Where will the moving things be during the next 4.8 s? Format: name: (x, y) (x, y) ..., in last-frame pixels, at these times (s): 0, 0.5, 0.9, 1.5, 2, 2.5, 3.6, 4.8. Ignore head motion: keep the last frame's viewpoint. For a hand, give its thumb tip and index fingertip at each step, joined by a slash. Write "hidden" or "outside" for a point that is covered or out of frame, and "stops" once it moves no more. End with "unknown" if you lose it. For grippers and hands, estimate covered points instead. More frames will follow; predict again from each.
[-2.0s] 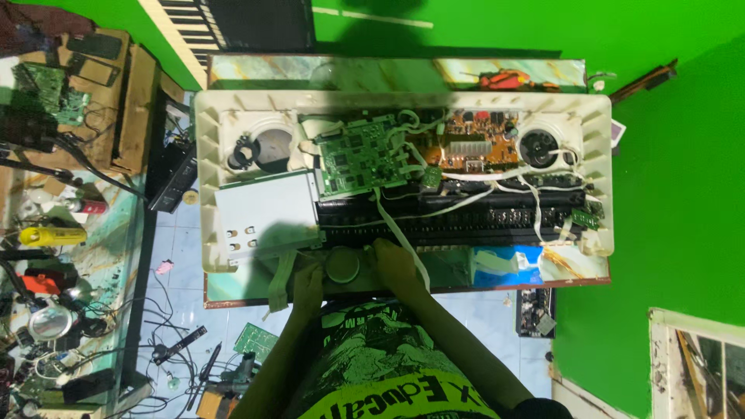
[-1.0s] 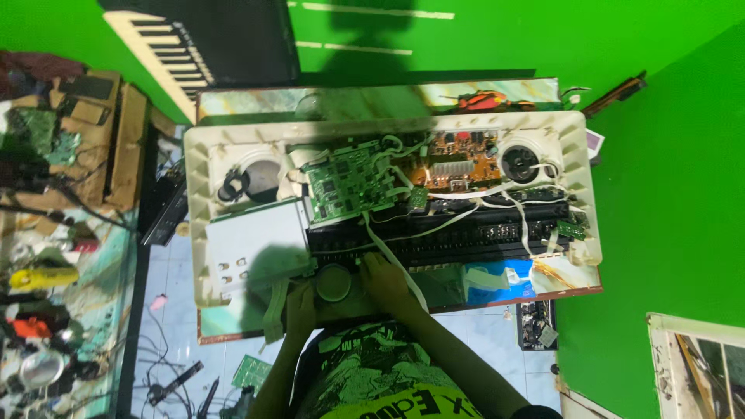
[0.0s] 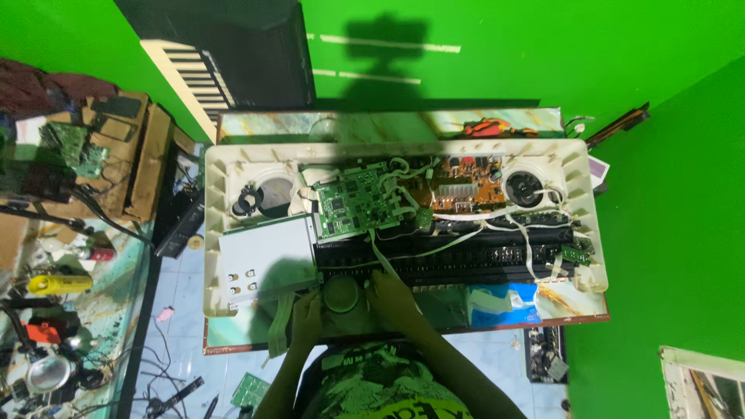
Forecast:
small round blue-rimmed container: (340, 293) (360, 273) (353, 256) (346, 256) (345, 256) (344, 257) (349, 262) (349, 260)
small white tissue wad: (368, 283) (401, 253) (395, 249) (389, 243) (393, 243) hidden hidden hidden
left hand: (318, 299)/(324, 298) (338, 280)/(346, 281) (331, 265)/(339, 268) (325, 264)/(328, 264) (323, 265)/(328, 274) stops
right hand: (367, 286)/(374, 283) (406, 259)/(405, 249) (398, 253)/(397, 240) (389, 245)/(393, 245) (395, 245)/(396, 245) (384, 245)/(384, 242) (393, 263)/(394, 247) (391, 266)/(397, 254)

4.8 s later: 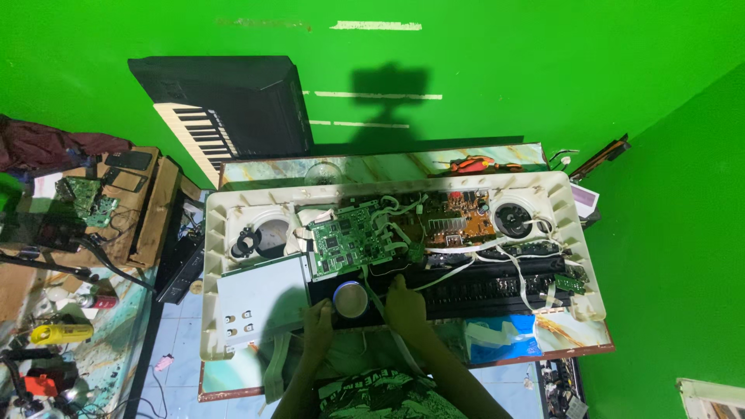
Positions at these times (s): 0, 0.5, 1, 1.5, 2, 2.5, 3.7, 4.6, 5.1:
small round blue-rimmed container: (350, 299) (348, 298) (348, 299) (343, 301) (335, 299) (334, 303) (303, 304) (310, 302) (311, 304)
small white tissue wad: hidden hidden (371, 284) (375, 283) (369, 285) (358, 288) (349, 282) (346, 283) (332, 288)
left hand: (329, 303)/(330, 312) (327, 305)/(327, 313) (326, 307)/(329, 313) (321, 312)/(329, 314) (311, 307)/(318, 315) (310, 311)/(312, 306) (279, 315)/(288, 310) (289, 311)/(296, 304) (290, 312)/(300, 308)
right hand: (391, 303)/(397, 291) (383, 301)/(386, 287) (374, 305)/(371, 281) (378, 290)/(374, 277) (376, 289)/(372, 281) (367, 290)/(364, 286) (351, 285)/(354, 278) (349, 285)/(353, 280) (336, 291)/(336, 283)

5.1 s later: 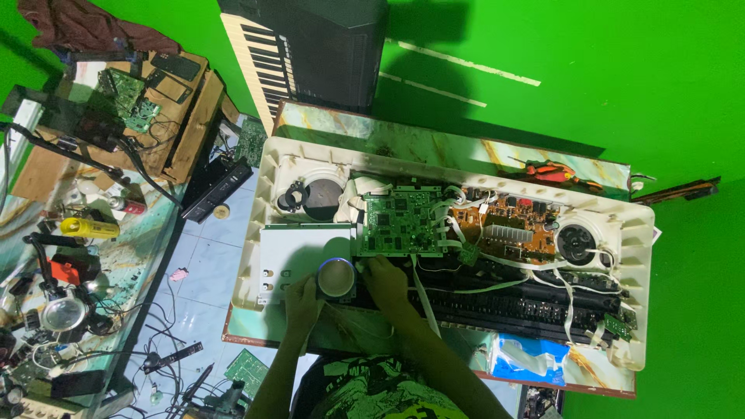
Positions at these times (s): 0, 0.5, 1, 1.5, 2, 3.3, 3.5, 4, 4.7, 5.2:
small round blue-rimmed container: (335, 277) (342, 277) (346, 277) (356, 281) (367, 299) (375, 331) (372, 333) (360, 334) (351, 327) (350, 327)
small white tissue wad: (361, 268) (396, 273) (370, 272) (399, 276) (417, 300) (381, 339) (389, 331) (392, 309) (377, 301) (368, 298)
left hand: (313, 280)/(322, 278) (317, 279)/(323, 276) (321, 279)/(328, 274) (332, 284)/(336, 281) (346, 296)/(347, 306) (357, 330)/(350, 340) (351, 327)/(347, 338) (337, 330)/(334, 340) (328, 325)/(326, 334) (329, 324)/(327, 331)
right hand: (364, 272)/(366, 264) (400, 277)/(402, 272) (378, 275)/(377, 272) (399, 281)/(403, 278) (420, 309)/(425, 286) (388, 343)/(381, 331) (392, 338)/(392, 323) (393, 314)/(395, 300) (376, 308)/(378, 295) (371, 306)/(369, 291)

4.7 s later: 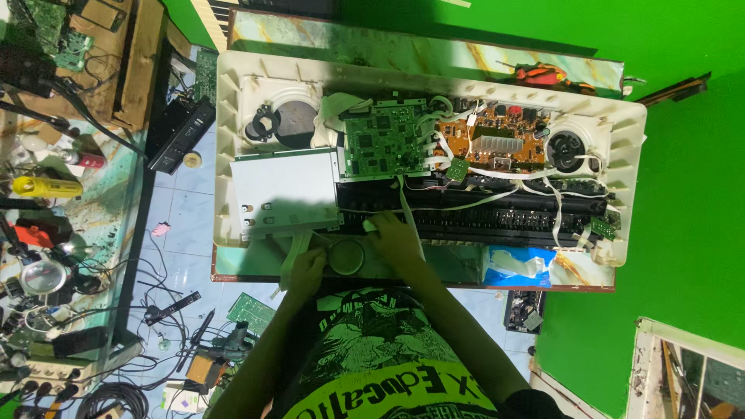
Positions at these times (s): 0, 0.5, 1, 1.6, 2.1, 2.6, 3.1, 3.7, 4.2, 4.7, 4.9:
small round blue-rimmed container: (346, 256) (345, 255) (345, 255) (345, 255) (343, 254) (342, 259) (341, 267) (348, 282) (347, 268) (348, 265) (346, 261)
small white tissue wad: (369, 226) (360, 225) (394, 227) (371, 219) (358, 218) (371, 229) (378, 243) (364, 290) (360, 277) (366, 261) (370, 249)
left hand: (323, 256)/(321, 265) (323, 255)/(322, 262) (321, 254)/(322, 260) (321, 255)/(320, 262) (320, 253)/(318, 262) (321, 254)/(318, 265) (318, 264)/(318, 272) (326, 278)/(325, 286) (328, 265)/(329, 274) (328, 261)/(326, 269) (325, 257)/(325, 265)
right hand: (369, 233)/(370, 220) (364, 232)/(360, 218) (393, 232)/(396, 223) (370, 223)/(375, 214) (363, 220)/(365, 213) (379, 232)/(380, 224) (386, 244)/(386, 238) (364, 294)/(368, 284) (367, 280)/(365, 269) (372, 271)/(372, 258) (374, 254)/(375, 241)

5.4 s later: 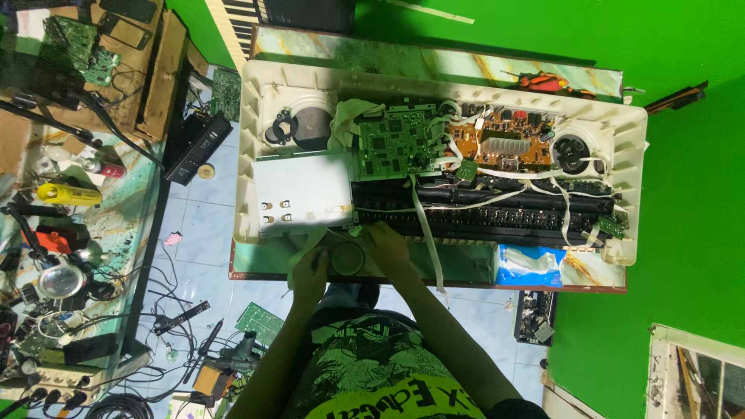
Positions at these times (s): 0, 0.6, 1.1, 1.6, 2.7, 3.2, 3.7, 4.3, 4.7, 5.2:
small white tissue wad: (355, 232) (355, 236) (358, 240) (360, 245) (329, 228) (328, 214) (331, 194) (275, 255) (244, 283) (238, 298)
silver metal shield plate: (303, 192) (303, 192) (303, 192) (303, 192) (310, 197) (306, 189) (299, 187) (262, 245) (256, 257) (250, 264)
left hand: (325, 253)/(325, 248) (330, 246)/(329, 237) (325, 259)/(323, 252) (322, 271)/(320, 262) (290, 216)/(268, 194) (281, 206)/(280, 196) (278, 210)/(270, 199) (256, 267)/(243, 258) (243, 285)/(231, 276) (236, 291)/(226, 284)
right hand: (364, 235)/(364, 227) (361, 242)/(365, 236) (350, 253)/(351, 248) (356, 251)/(357, 242) (329, 235)/(332, 225) (326, 221)/(324, 213) (333, 202)/(329, 189) (284, 259)/(272, 246) (251, 286)/(237, 274) (247, 296)/(231, 289)

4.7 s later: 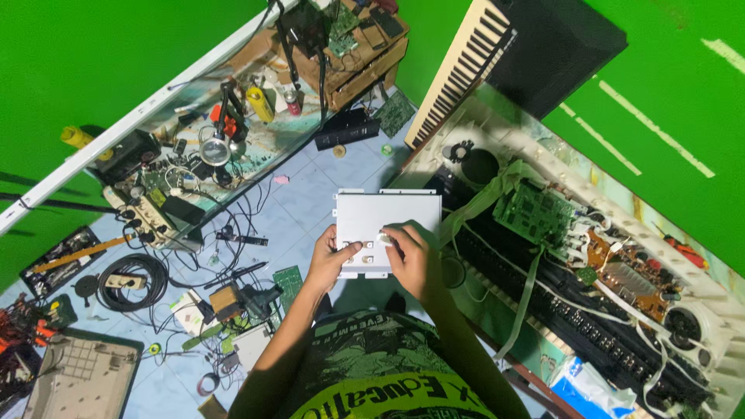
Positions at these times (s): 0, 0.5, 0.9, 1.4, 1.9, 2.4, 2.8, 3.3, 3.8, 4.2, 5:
small white tissue wad: (385, 239) (374, 246) (370, 250) (359, 250) (357, 240) (361, 227) (349, 241) (349, 241) (333, 250) (341, 221) (345, 223)
silver metal shield plate: (388, 230) (379, 233) (372, 233) (372, 235) (377, 240) (373, 242) (376, 246) (374, 248) (378, 248) (383, 249) (385, 249)
left hand: (358, 245)/(354, 233) (350, 246)/(346, 236) (343, 249)/(337, 239) (346, 250)/(339, 241) (349, 256)/(344, 245) (348, 258)/(342, 249) (349, 261)/(343, 250) (349, 268)/(343, 255) (349, 267)/(345, 254) (355, 271)/(349, 258) (356, 271)/(352, 257)
right hand: (389, 245)/(386, 230) (380, 250)/(376, 237) (373, 252)/(369, 240) (370, 256)/(366, 245) (363, 244)/(361, 237) (369, 231)/(367, 233) (357, 243)/(352, 235) (358, 241)/(355, 232) (351, 255)/(336, 243) (352, 230)/(343, 219) (351, 235)/(346, 225)

